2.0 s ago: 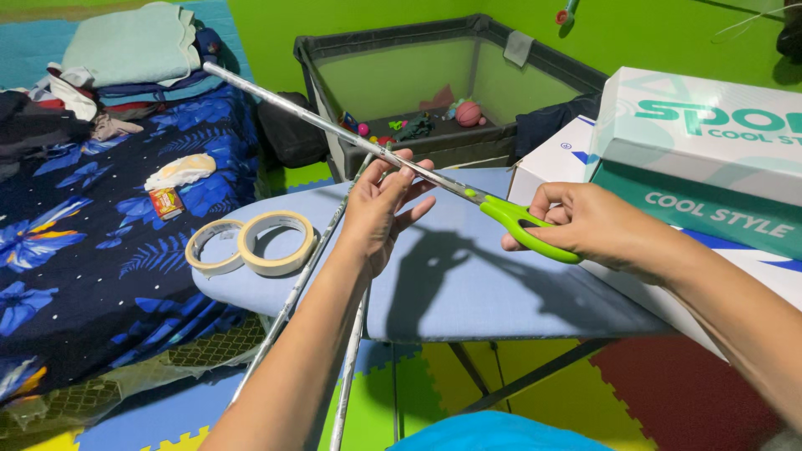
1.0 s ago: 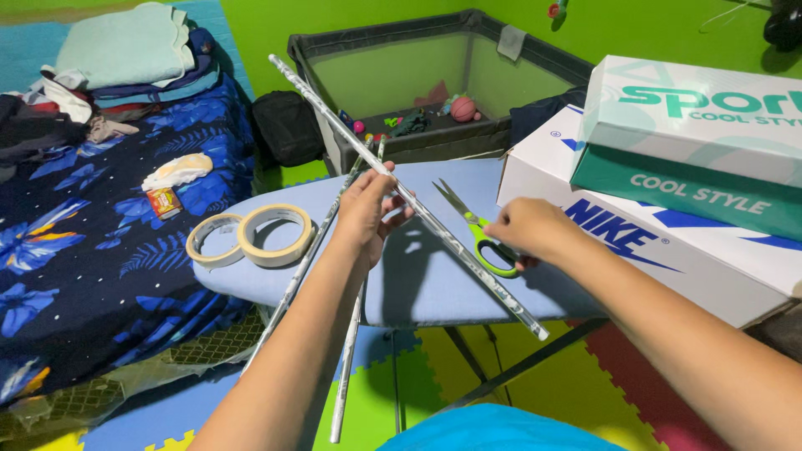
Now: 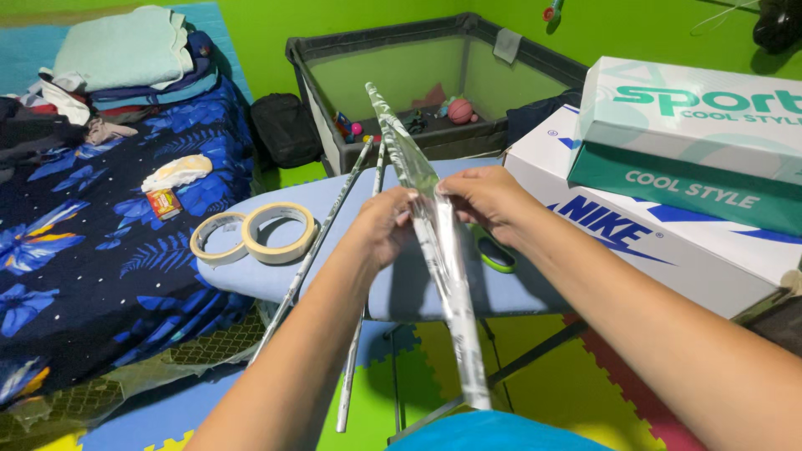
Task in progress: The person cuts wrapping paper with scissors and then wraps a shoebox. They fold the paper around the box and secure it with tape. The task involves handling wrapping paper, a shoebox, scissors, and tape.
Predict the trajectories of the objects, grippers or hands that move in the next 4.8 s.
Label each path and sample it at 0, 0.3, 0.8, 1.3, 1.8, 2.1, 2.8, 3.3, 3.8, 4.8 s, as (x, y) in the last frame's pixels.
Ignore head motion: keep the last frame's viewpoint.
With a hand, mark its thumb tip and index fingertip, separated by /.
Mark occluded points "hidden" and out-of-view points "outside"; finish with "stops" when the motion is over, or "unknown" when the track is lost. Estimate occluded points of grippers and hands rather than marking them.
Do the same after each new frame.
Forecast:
green-handled scissors: (486, 243) (486, 243) (486, 243) (486, 243) (486, 243) (486, 243) (473, 220) (500, 181) (504, 207) (490, 206)
silver and green wrapping paper roll: (429, 219) (350, 223) (339, 269) (377, 159) stops
silver and white wrapping paper roll: (360, 313) (360, 313) (414, 239) (422, 219) (428, 221) (434, 215) (420, 208) (418, 191) (420, 181) (445, 187)
left hand: (416, 184)/(419, 186) (354, 190)/(338, 175) (358, 235)/(367, 223) (416, 176)/(418, 177) (430, 183)/(422, 169) (428, 187)/(419, 170) (418, 187)/(406, 168) (416, 173)/(400, 156) (413, 162)/(393, 145) (429, 165)/(411, 143)
right hand: (440, 186)/(439, 190) (387, 218)/(382, 210) (411, 221)/(421, 205) (430, 205)/(425, 202) (442, 207)/(438, 210) (445, 201)/(442, 208) (492, 250)/(514, 239) (537, 199)/(518, 218) (560, 218)/(536, 263) (523, 219)/(509, 247)

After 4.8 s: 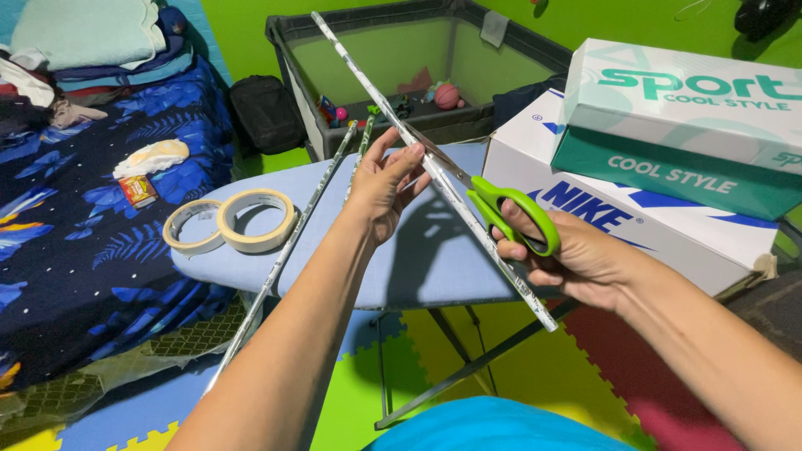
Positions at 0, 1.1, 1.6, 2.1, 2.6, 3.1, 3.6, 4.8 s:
green-handled scissors: (479, 190) (447, 177) (483, 121) (461, 210) (462, 218) stops
silver and white wrapping paper roll: (432, 169) (418, 170) (435, 209) (420, 215) (448, 206) (453, 208) (439, 207) (423, 183)
left hand: (418, 151)/(400, 128) (398, 147)/(387, 126) (415, 185)/(404, 169) (417, 192)/(412, 173) (441, 194)/(442, 173) (443, 176)/(438, 162) (437, 169)/(438, 168) (372, 133)/(369, 130)
right hand: (512, 206)/(498, 235) (473, 189)/(466, 225) (491, 149)/(490, 182) (480, 227)/(492, 223) (432, 172)/(444, 170) (447, 154)/(446, 159) (442, 157)/(441, 161) (427, 199)/(430, 185)

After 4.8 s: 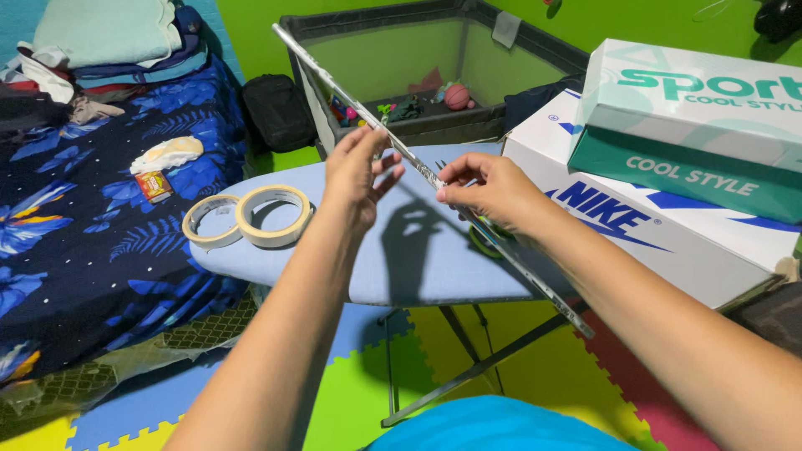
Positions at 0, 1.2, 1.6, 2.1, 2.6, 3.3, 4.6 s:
green-handled scissors: (484, 233) (484, 233) (484, 233) (480, 209) (477, 161) (462, 156) (434, 164)
silver and white wrapping paper roll: (434, 182) (444, 199) (437, 199) (425, 214) (430, 214) (454, 217) (465, 233)
left hand: (383, 132)/(380, 130) (435, 154)/(428, 155) (417, 122)/(416, 119) (406, 127)/(405, 131) (409, 132)/(411, 137) (418, 132)/(420, 139) (411, 144)/(412, 153)
right hand: (438, 197)/(441, 184) (421, 105)/(422, 111) (438, 106)/(429, 121) (501, 245)/(516, 242) (524, 177)/(494, 231) (486, 179)/(481, 215) (436, 179)/(449, 208)

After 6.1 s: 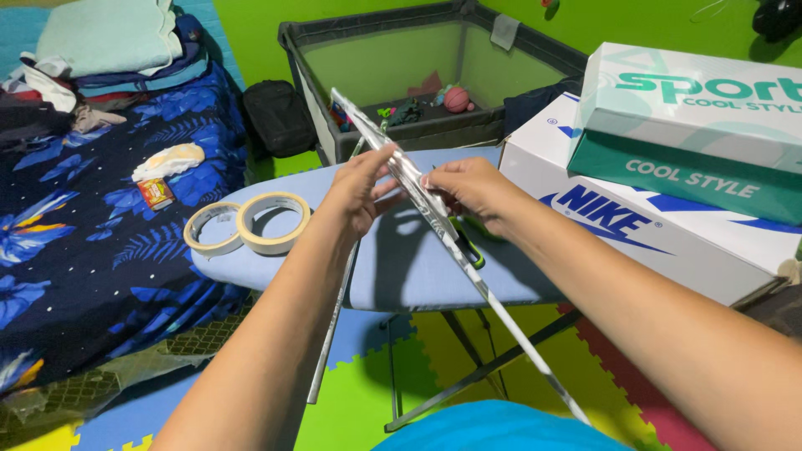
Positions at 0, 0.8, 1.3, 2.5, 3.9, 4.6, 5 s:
silver and white wrapping paper roll: (441, 228) (414, 188) (368, 191) (421, 176) (433, 175) stops
left hand: (394, 154)/(387, 157) (357, 159)/(348, 161) (365, 181)/(373, 186) (387, 143)/(387, 141) (400, 138)/(391, 131) (405, 131)/(403, 132) (401, 136)/(394, 132)
right hand: (423, 180)/(425, 190) (433, 211)/(432, 210) (416, 175)/(419, 143) (427, 175)/(412, 179) (442, 154)/(428, 174) (433, 155)/(434, 151) (427, 161)/(425, 159)

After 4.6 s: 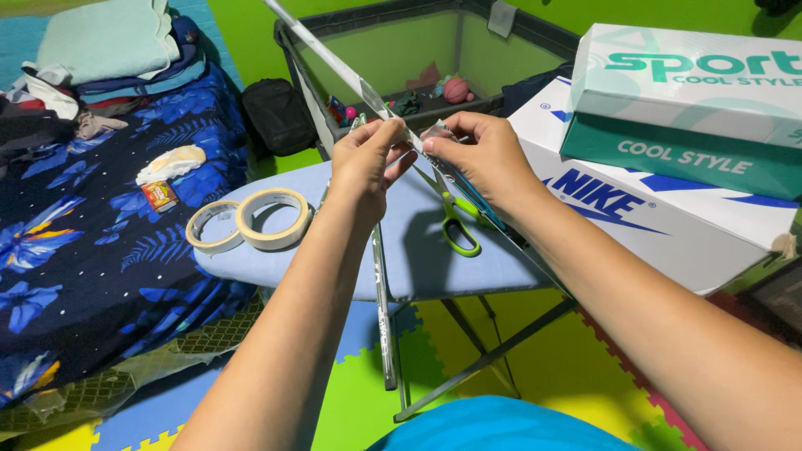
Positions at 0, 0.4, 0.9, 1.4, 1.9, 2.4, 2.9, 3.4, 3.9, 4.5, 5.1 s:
green-handled scissors: (451, 208) (451, 208) (451, 208) (451, 208) (456, 201) (455, 199) (461, 144) (441, 159) (422, 146) (456, 134) (447, 215)
silver and white wrapping paper roll: (429, 160) (429, 161) (417, 179) (423, 187) (428, 229) (430, 243) (433, 238) (433, 234) (455, 235) (452, 245) (467, 231)
left hand: (399, 122)/(397, 123) (395, 127)/(388, 124) (392, 127)/(383, 124) (343, 92)/(358, 99) (341, 140)/(351, 143) (365, 159)/(374, 162) (371, 152)/(380, 157) (378, 148)/(387, 151) (394, 145)/(400, 150) (377, 159)/(382, 162) (343, 138)/(351, 137)
right hand: (427, 146)/(428, 141) (421, 151)/(419, 150) (414, 166)/(409, 162) (424, 196)/(422, 184) (480, 229)/(492, 216) (454, 241)/(497, 227) (492, 180)/(483, 206) (478, 179)/(465, 224) (459, 162)/(446, 199) (459, 153)/(484, 169) (422, 189)/(418, 201)

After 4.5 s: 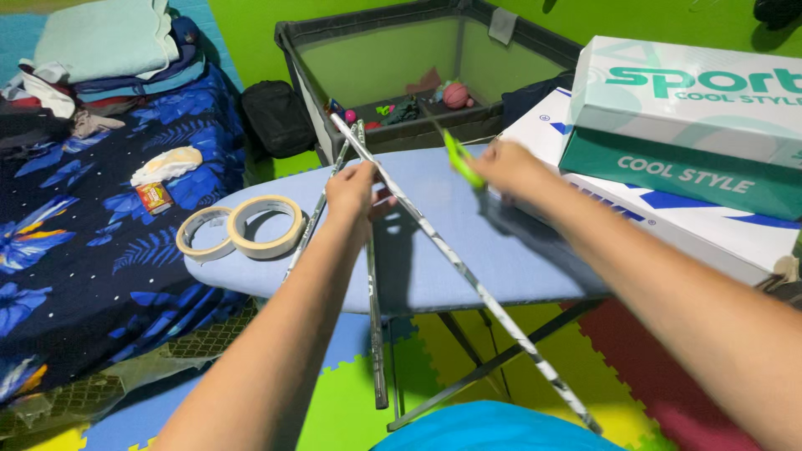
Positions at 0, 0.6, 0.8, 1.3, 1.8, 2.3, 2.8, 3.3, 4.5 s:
green-handled scissors: (454, 148) (442, 233) stops
silver and white wrapping paper roll: (449, 254) (464, 242) (453, 230) (413, 215) (431, 211) (419, 214) (407, 217) (393, 231) (339, 220)
thin silver wrapping paper roll: hidden hidden hidden hidden hidden hidden hidden (422, 235) (381, 247)
left hand: (375, 167)/(380, 170) (341, 145)/(349, 144) (370, 151)/(375, 165) (378, 146)/(378, 158) (401, 142)/(381, 135) (403, 178)/(400, 166) (394, 169)/(396, 166) (382, 157)/(388, 166) (350, 196)/(334, 191)
right hand: (457, 162)/(481, 179) (419, 199)/(414, 211) (416, 180)/(415, 192) (399, 162)/(396, 178) (401, 151)/(399, 159) (411, 147)/(407, 156) (405, 162)/(403, 164) (412, 160)/(399, 163) (382, 224)/(379, 203)

